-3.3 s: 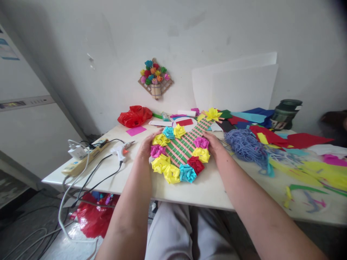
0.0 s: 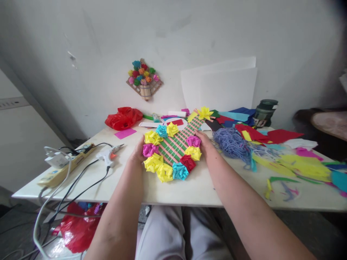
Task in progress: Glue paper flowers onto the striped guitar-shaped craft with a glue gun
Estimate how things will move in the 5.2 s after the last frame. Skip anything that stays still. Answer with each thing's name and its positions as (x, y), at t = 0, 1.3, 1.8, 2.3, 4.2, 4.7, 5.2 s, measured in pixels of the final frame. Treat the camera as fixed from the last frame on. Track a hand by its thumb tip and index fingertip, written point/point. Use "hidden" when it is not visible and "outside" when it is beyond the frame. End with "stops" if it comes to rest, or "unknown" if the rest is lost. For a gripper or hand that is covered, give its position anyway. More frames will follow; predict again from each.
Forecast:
striped guitar-shaped craft with paper flowers: (175, 147) (174, 155) (174, 153) (174, 152) (173, 146) (174, 145) (175, 143)
left hand: (145, 136)/(157, 139) (151, 139)/(156, 138) unknown
right hand: (194, 130)/(195, 132) (187, 131)/(186, 131) unknown

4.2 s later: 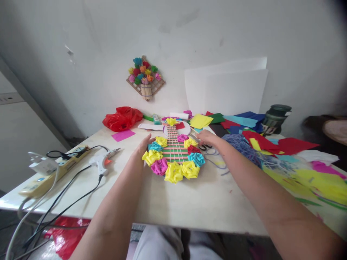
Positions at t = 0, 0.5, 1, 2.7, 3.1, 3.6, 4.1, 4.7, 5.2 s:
striped guitar-shaped craft with paper flowers: (174, 152) (175, 150) (176, 148) (164, 143) (167, 142) stops
thin wooden stick: hidden hidden hidden (188, 137) (189, 128) (184, 131) (180, 129) stops
yellow paper sheet: (201, 121) (201, 121) (201, 121) (201, 121) (201, 121) (201, 121) (201, 121) (207, 117) (212, 116)
left hand: (152, 135)/(159, 137) (149, 137)/(157, 138) (155, 138)/(158, 143) (152, 140)/(145, 137) (171, 128)/(171, 131) (175, 117)/(176, 122) (170, 119)/(174, 119) (168, 118)/(172, 118) (167, 117)/(171, 117)
right hand: (194, 134)/(196, 140) (188, 132)/(191, 139) (173, 127)/(178, 129) (191, 139)/(190, 139) (194, 132)/(190, 131) (189, 126)/(189, 132) (192, 122)/(187, 121) (195, 124)/(192, 123) (198, 124)/(192, 123)

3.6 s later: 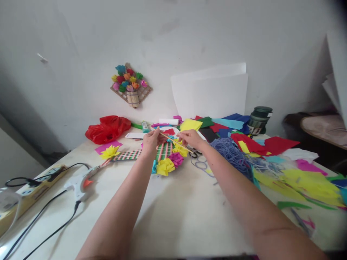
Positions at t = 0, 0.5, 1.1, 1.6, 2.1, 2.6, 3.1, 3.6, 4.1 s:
yellow paper sheet: (191, 125) (191, 125) (197, 124) (202, 123) (207, 124) stops
left hand: (161, 127)/(164, 132) (158, 128)/(161, 128) (156, 127)/(159, 127) (155, 126)/(158, 126) (155, 126)/(158, 126) (155, 126)/(159, 126) (155, 125)/(158, 126) (156, 125)/(160, 126) (154, 124)/(158, 124)
right hand: (178, 135)/(178, 141) (182, 128)/(177, 127) (186, 130)/(182, 129) (189, 129)/(182, 129) (190, 127)/(185, 126) (190, 135)/(189, 133) (192, 136)/(186, 133) (187, 132)/(182, 130) (188, 114)/(188, 116)

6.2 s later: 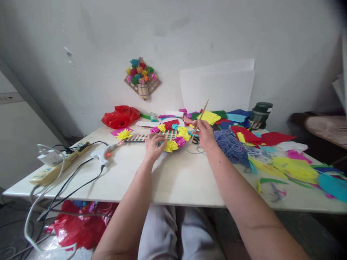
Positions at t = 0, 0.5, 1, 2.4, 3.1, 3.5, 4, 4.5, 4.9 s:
thin wooden stick: (201, 118) (205, 118) (197, 131) (189, 139) (193, 139) hidden hidden hidden hidden
right hand: (199, 121)/(196, 123) (204, 122)/(201, 121) (194, 131)/(193, 132) (184, 139)/(187, 140) (182, 141)/(179, 140) (176, 145)/(172, 142) stops

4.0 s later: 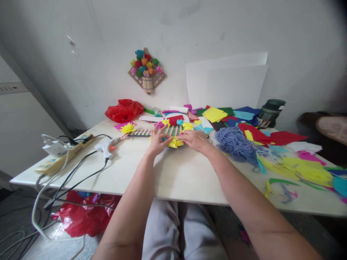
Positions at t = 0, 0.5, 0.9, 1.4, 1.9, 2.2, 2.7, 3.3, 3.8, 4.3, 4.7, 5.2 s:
left hand: (172, 138)/(170, 141) (172, 139)/(171, 143) (172, 137)/(170, 143) (172, 137)/(170, 143) (172, 138)/(170, 142) (173, 137)/(170, 143) (172, 139)/(171, 143) (172, 140)/(170, 144) (171, 139)/(170, 141) (169, 140)/(168, 142) (168, 144)/(170, 142) (171, 144)/(173, 143)

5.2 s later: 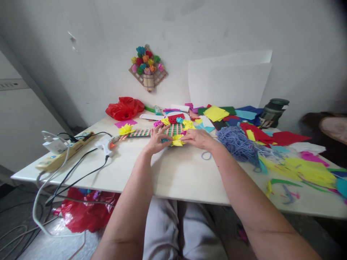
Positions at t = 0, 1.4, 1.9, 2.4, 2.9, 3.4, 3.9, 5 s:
left hand: (171, 143)/(173, 142) (173, 145)/(174, 143) (171, 145)/(175, 142) (175, 143)/(175, 143) (175, 143)/(174, 144) (175, 143)/(174, 144) (173, 145)/(175, 143) (153, 132)/(152, 132)

